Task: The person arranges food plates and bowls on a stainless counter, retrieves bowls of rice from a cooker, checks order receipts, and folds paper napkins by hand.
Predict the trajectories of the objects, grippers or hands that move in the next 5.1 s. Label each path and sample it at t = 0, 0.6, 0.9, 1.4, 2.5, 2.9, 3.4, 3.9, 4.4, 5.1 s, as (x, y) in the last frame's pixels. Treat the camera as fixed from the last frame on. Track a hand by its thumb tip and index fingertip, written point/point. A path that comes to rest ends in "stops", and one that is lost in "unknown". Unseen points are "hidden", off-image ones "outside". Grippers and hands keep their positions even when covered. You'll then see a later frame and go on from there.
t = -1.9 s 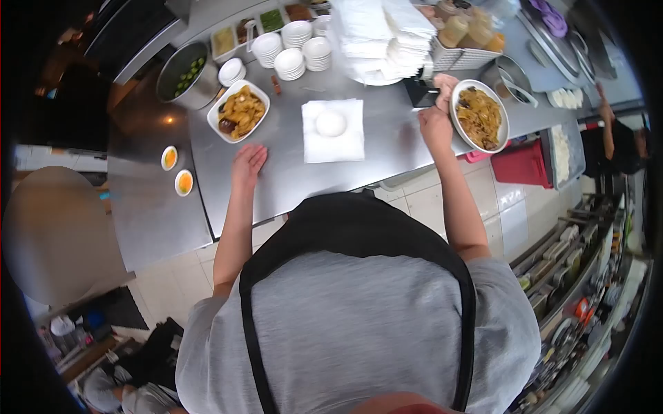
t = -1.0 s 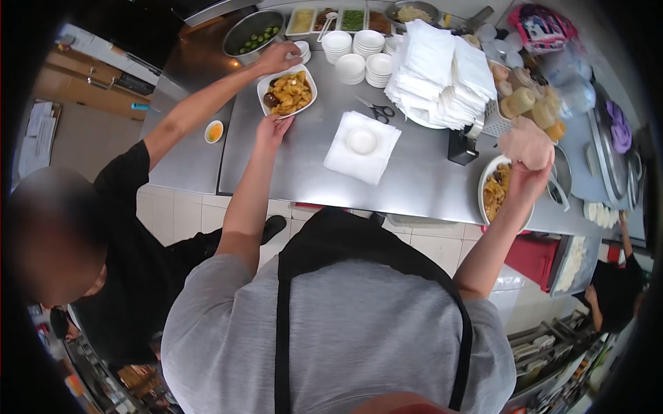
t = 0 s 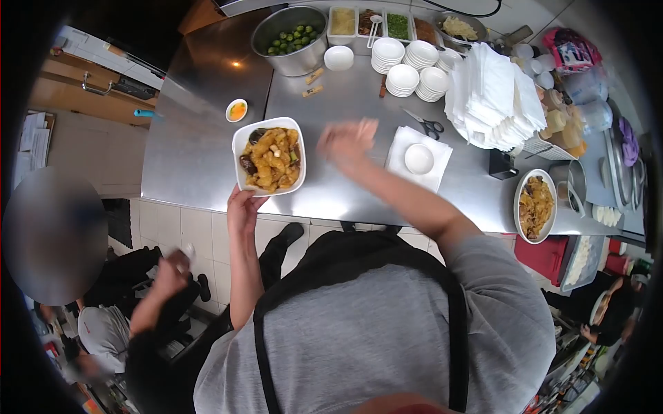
square white bowl of fried food: (269, 157) (253, 146) (318, 126) (335, 110) stops
round white plate of noodles: (536, 206) (536, 206) (536, 206) (536, 206) (536, 206) (536, 206) (536, 206) (534, 208) (531, 239) (274, 228)
pink cloth: (350, 138) (295, 184) (300, 207) (349, 176) (397, 211) (479, 199) (524, 248) (519, 249) (473, 232) (347, 190)
small cup of orange sauce: (193, 193) (193, 193) (193, 193) (234, 143) (250, 110) stops
small cup of orange sauce: (237, 110) (237, 110) (237, 110) (237, 110) (251, 86) stops
left hand: (251, 189)/(254, 174) (232, 172)/(237, 159) (290, 140)/(295, 134) (246, 153)/(220, 117) (250, 125)/(245, 85) (268, 88)/(258, 66) (520, 201)/(514, 192) (525, 218)/(525, 203) (518, 252)/(513, 232) (256, 274)/(248, 243)
right hand: (330, 144)/(330, 142) (281, 182)/(281, 174) (285, 212)/(275, 206) (337, 187)/(334, 173) (423, 217)/(413, 203) (480, 206)/(489, 192) (533, 263)/(538, 255) (535, 262)/(538, 252) (553, 230)/(547, 215) (350, 195)/(340, 190)

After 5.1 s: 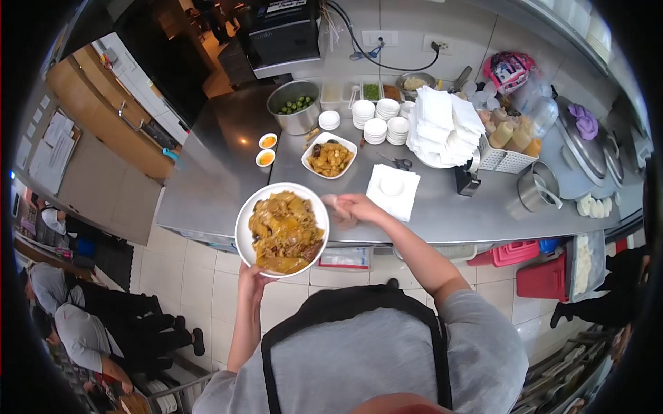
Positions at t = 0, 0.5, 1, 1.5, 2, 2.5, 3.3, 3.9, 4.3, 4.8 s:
square white bowl of fried food: (329, 156) (329, 156) (329, 156) (329, 156) (329, 156) (329, 156) (329, 156) (332, 158) (289, 167) (216, 186)
round white plate of noodles: (282, 230) (295, 198) (322, 164) (326, 144) (338, 138) (349, 141) (257, 142) (218, 154) (219, 134) (219, 134)
left hand: (262, 266)/(258, 245) (271, 228)/(269, 214) (294, 189)/(294, 175) (298, 161)/(299, 151) (312, 149)/(313, 142) (320, 148)/(322, 140) (233, 163)/(239, 158) (209, 167)/(212, 167) (256, 172)/(266, 168) (204, 201)/(208, 196)
right hand: (340, 202)/(333, 201) (373, 96)/(373, 96) (367, 92)/(367, 93) (369, 97)/(369, 98) (360, 80)/(359, 78) (352, 103)/(347, 102) (361, 127)/(360, 126) (345, 167)/(346, 164) (309, 170)/(308, 166) (306, 188)/(314, 181)

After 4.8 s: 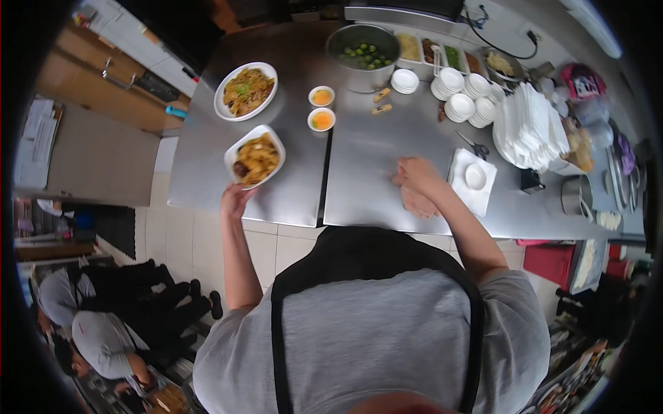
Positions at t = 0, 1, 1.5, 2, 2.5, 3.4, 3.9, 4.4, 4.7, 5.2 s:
square white bowl of fried food: (255, 157) (254, 74) stops
pink cloth: (417, 197) (386, 205) (386, 167) stops
white bowl of rice: hidden hidden (606, 224) (606, 224) (608, 222) (595, 233) (539, 250) (483, 208) (381, 237) (258, 197)
white bowl of rice: hidden hidden (608, 221) (608, 221) (608, 221) (607, 219) (626, 239) (608, 198) (535, 181) (307, 194)
left hand: (243, 181)/(245, 171) (388, 194)/(394, 188) (556, 210)/(568, 190) (599, 250)/(611, 233) (606, 234)/(617, 215) (600, 245)/(604, 219) (559, 263)/(549, 242) (515, 224)/(488, 199) (424, 239)/(362, 237) (275, 190)/(230, 183)
right hand: (396, 177)/(402, 167) (411, 204)/(410, 195) (550, 285)/(555, 277) (578, 286)/(581, 282) (575, 290)/(576, 288) (605, 215)/(613, 213) (622, 235)/(631, 239) (612, 217)/(621, 186) (559, 213)/(565, 165) (326, 213)/(298, 182)

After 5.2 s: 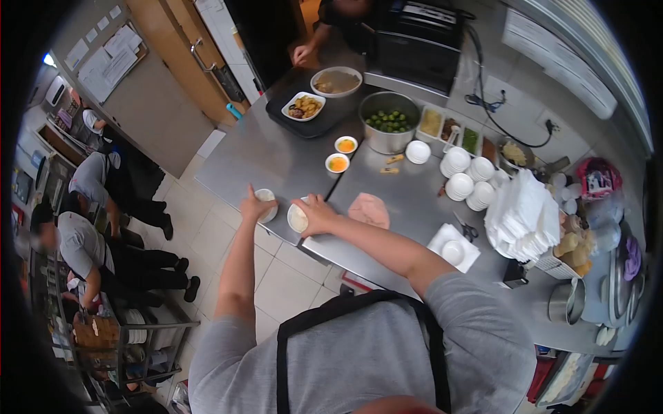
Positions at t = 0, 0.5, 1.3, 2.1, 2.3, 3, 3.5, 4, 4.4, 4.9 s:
white bowl of rice: (264, 204) (271, 162) stops
white bowl of rice: (300, 216) (302, 151) stops
white bowl of rice: (601, 319) (601, 319) (601, 319) (602, 321) (602, 320) (601, 314) (601, 306) (363, 221) (284, 199) (276, 167)
left hand: (277, 202)/(247, 181) (281, 151)/(259, 136) (530, 374)/(533, 370) (572, 322)/(574, 314) (565, 334)/(564, 327) unknown
right hand: (305, 234)/(293, 199) (327, 191)/(323, 157) (549, 384)/(559, 380) (602, 323)/(612, 321) (597, 310)/(600, 305) unknown

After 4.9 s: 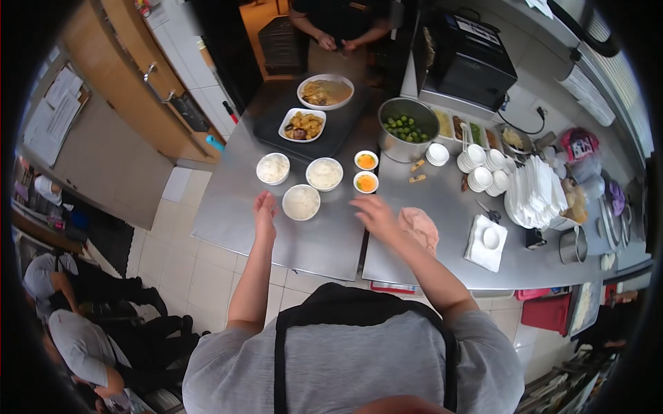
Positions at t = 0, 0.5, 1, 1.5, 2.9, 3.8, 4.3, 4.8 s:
left hand: (269, 190)/(268, 189) (425, 172)/(427, 168) (557, 105)/(553, 87) (582, 96)/(579, 88) (550, 82)/(551, 82) (359, 186)/(355, 178) (538, 132)/(540, 124) (577, 121)/(573, 114)
right hand: (361, 214)/(356, 200) (537, 223)/(537, 222) (617, 125)/(628, 118) (606, 105)/(623, 94) (605, 100)/(617, 92) (555, 276)/(561, 278) (552, 269)/(551, 267) (553, 270)/(550, 268)

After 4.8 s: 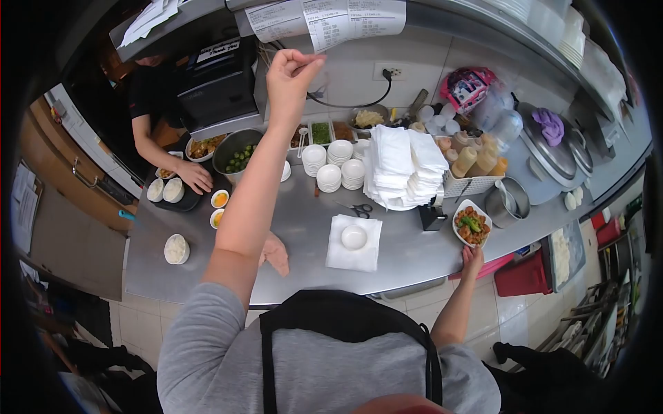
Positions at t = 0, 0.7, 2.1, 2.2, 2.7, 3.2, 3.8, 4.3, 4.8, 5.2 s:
pink cloth: (275, 253) (275, 253) (275, 253) (275, 253) (292, 211) (251, 269) (258, 244) (253, 245) stops
brown clothespin: (316, 190) (316, 190) (316, 190) (316, 190) (316, 190) (316, 190) (316, 190) (316, 190) (306, 189) (280, 192)
left hand: (320, 58)/(309, 54) (320, 53)/(307, 48) (279, 260)/(281, 254) (274, 265)/(276, 260) (220, 269)/(222, 267) (238, 257)/(240, 252) (269, 243)/(272, 232) (327, 229)/(327, 227) (319, 193)/(312, 185) (281, 194)/(279, 192)
right hand: (478, 243)/(475, 241) (478, 242)/(474, 241) (357, 233)/(362, 244) (310, 235)/(313, 239) (286, 212)/(284, 207) (256, 266)/(251, 260) (365, 247)/(361, 245) stops

